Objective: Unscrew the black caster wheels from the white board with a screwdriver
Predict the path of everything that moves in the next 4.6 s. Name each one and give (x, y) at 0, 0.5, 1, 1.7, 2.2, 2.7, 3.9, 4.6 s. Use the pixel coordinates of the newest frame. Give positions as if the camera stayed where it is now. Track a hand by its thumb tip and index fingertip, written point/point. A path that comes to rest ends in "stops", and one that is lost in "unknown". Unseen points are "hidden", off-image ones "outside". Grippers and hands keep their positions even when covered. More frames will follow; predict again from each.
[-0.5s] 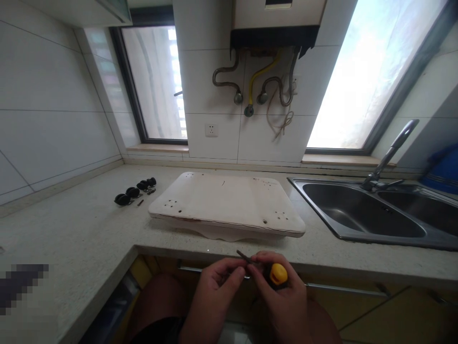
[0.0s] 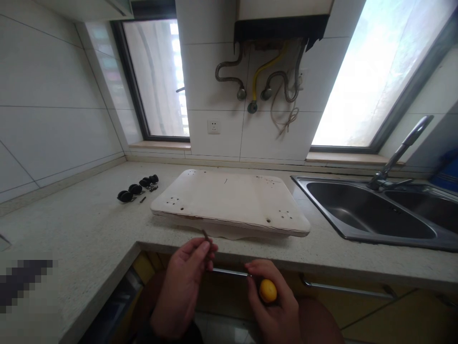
white wooden board: (227, 200) (227, 200) (227, 200) (227, 200) (227, 200) (232, 198) (239, 210) (237, 209)
yellow and black screwdriver: (267, 291) (244, 315) (232, 312) (274, 288) (321, 258) (319, 257) (260, 274) (319, 237)
long dark screw: (206, 236) hidden hidden hidden hidden (137, 200) stops
right hand: (251, 278)/(251, 276) (228, 307)/(227, 307) (221, 300)/(218, 307) (261, 276)/(261, 276) (309, 215)/(312, 219) (302, 218)/(306, 224) (242, 275)/(244, 276) (291, 206)/(298, 219)

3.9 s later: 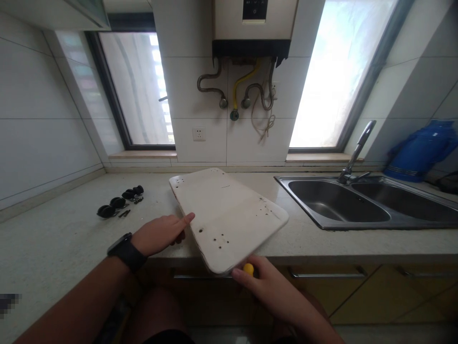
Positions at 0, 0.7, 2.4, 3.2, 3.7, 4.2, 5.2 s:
white wooden board: (225, 212) (224, 212) (210, 209) (210, 209) (233, 203) (238, 204) (230, 195)
yellow and black screwdriver: (249, 271) (298, 230) (252, 246) (275, 216) (305, 251) (308, 262) (290, 242)
left hand: (192, 218)/(180, 239) (201, 221)/(192, 245) (157, 205)/(159, 219) (160, 223)/(148, 242) unknown
right hand: (232, 274)/(235, 276) (273, 204)/(281, 215) (231, 221)/(233, 224) (269, 192)/(266, 194) (293, 216)/(301, 220) (300, 222)/(310, 225) (284, 207)/(291, 212)

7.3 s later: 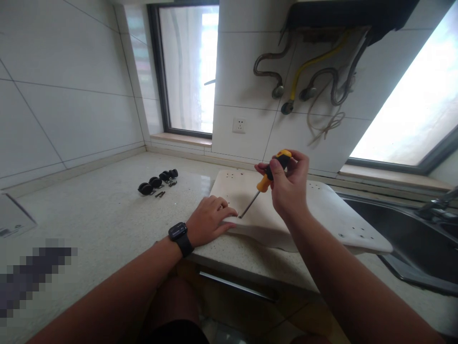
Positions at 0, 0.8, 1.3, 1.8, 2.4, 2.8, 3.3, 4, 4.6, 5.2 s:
white wooden board: (290, 210) (283, 206) (277, 199) (262, 180) (256, 179) (261, 186) stops
yellow and black screwdriver: (266, 182) (262, 181) (255, 180) (251, 162) (256, 167) (255, 178) (247, 173) (249, 172) (253, 179) (250, 177)
left hand: (235, 224)/(236, 215) (222, 211)/(220, 198) (211, 201)/(218, 200) (212, 205)/(217, 206) (211, 208)/(216, 212) (210, 202)/(215, 214) stops
right hand: (272, 159)/(286, 154) (265, 162)/(282, 150) (251, 166)/(273, 152) (253, 157)/(264, 141) (259, 164)/(266, 154) (255, 164)/(272, 161) (240, 148)/(260, 157) (238, 154)/(254, 159) (245, 170)/(257, 167) (247, 174)/(254, 166)

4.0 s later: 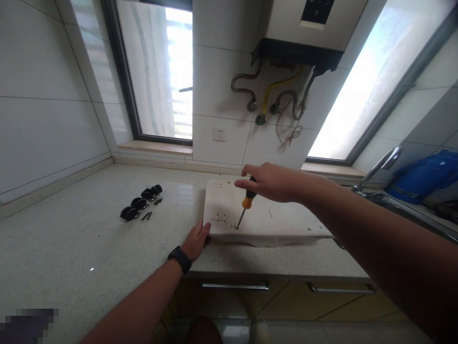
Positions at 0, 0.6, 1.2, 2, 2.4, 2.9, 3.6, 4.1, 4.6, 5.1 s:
yellow and black screwdriver: (248, 201) (250, 204) (248, 203) (254, 203) (252, 204) (252, 203) (263, 200) (272, 203) stops
left hand: (210, 222)/(213, 230) (210, 222)/(212, 229) (210, 221)/(213, 227) (210, 222)/(213, 226) (210, 222)/(213, 227) (210, 222)/(213, 227) (220, 236)/(220, 221) (224, 237)/(223, 226) (223, 233)/(223, 226) (222, 234)/(222, 223)
right hand: (238, 188)/(248, 186) (244, 200)/(251, 191) (246, 203)/(248, 191) (258, 202)/(263, 196) (256, 199)/(261, 198) (260, 193)/(254, 194) (271, 200)/(269, 196) (279, 204)/(279, 200) stops

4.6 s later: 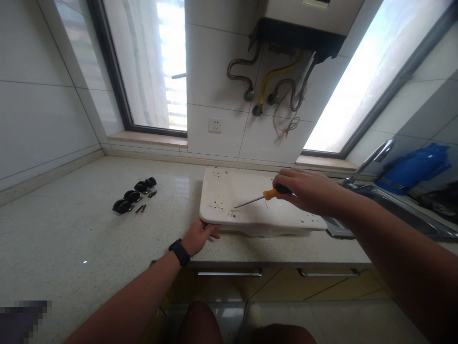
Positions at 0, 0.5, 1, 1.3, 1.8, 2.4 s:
yellow and black screwdriver: (270, 194) (270, 194) (266, 197) (260, 197) (262, 201) (267, 230)
right hand: (276, 195)/(277, 191) (275, 195)/(277, 191) (273, 197)/(271, 193) (268, 197)/(266, 193) (269, 199)/(268, 196) (273, 235)/(282, 239)

